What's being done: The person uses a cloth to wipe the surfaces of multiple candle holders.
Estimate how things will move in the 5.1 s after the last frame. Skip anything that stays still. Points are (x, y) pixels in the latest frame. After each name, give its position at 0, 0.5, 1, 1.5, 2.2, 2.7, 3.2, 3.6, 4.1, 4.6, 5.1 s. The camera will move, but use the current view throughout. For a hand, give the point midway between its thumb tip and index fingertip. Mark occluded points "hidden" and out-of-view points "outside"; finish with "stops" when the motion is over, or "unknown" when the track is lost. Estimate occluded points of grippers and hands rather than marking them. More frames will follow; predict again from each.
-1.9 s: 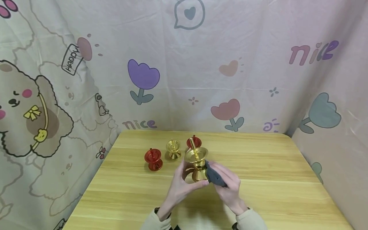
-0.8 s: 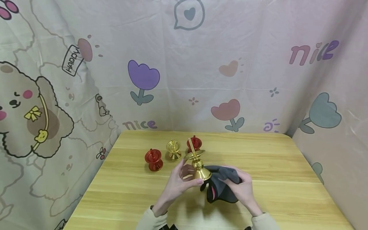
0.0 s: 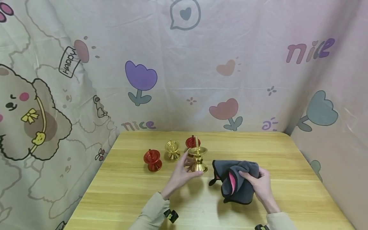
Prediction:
gold candle holder: (198, 158) (206, 154) (213, 151) (218, 149) stops
red candle holder: (192, 144) (192, 144) (192, 144) (192, 144) (192, 144) (192, 144) (192, 144) (193, 146) (196, 149) (205, 164) (208, 163)
dark gray cloth: (236, 180) (239, 181) (242, 183) (243, 183) (244, 183) (241, 183) (235, 180) (236, 182) (236, 181) (231, 177) (222, 175)
left hand: (194, 161) (201, 157) (209, 154) (215, 155) (216, 155) (202, 157) (189, 148) (189, 144) (194, 146) (208, 163) (211, 161)
right hand: (239, 171) (243, 172) (246, 174) (247, 174) (248, 174) (244, 174) (236, 173) (237, 171) (240, 169) (237, 166) (220, 161)

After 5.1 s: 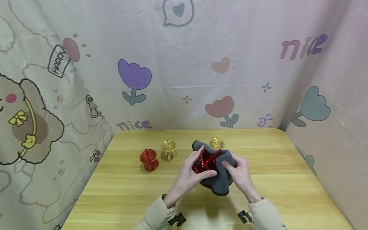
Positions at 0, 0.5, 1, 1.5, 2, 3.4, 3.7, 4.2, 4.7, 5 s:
red candle holder: (204, 163) (200, 167) (201, 171) (203, 172) (202, 171) (202, 172) (201, 171) (198, 171) (205, 170) (207, 169)
dark gray cloth: (219, 174) (214, 175) (215, 177) (217, 179) (216, 179) (218, 180) (216, 179) (209, 178) (217, 175) (220, 173)
left hand: (207, 160) (206, 164) (204, 170) (203, 171) (202, 170) (203, 170) (199, 168) (194, 165) (200, 168) (205, 173)
right hand: (216, 159) (206, 164) (207, 165) (213, 160) (209, 165) (212, 164) (211, 170) (206, 173) (213, 168) (214, 166)

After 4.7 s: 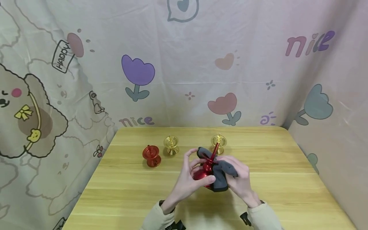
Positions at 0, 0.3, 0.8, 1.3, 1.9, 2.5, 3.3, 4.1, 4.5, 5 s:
left hand: (203, 164) (208, 169) (204, 168) (203, 170) stops

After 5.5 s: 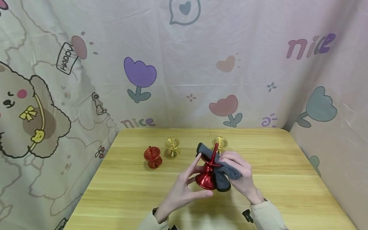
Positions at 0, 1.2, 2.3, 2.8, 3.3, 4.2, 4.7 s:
red candle holder: (209, 169) (201, 164) stops
dark gray cloth: (222, 172) (216, 174) (216, 176) (215, 176) stops
left hand: (203, 173) (195, 167) stops
right hand: (217, 166) (210, 169) stops

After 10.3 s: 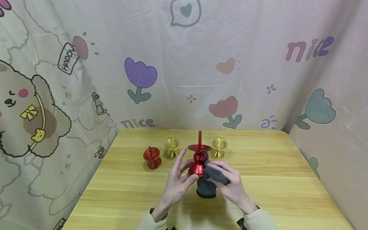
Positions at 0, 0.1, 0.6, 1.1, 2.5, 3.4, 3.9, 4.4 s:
left hand: (188, 162) (188, 163) (196, 166) stops

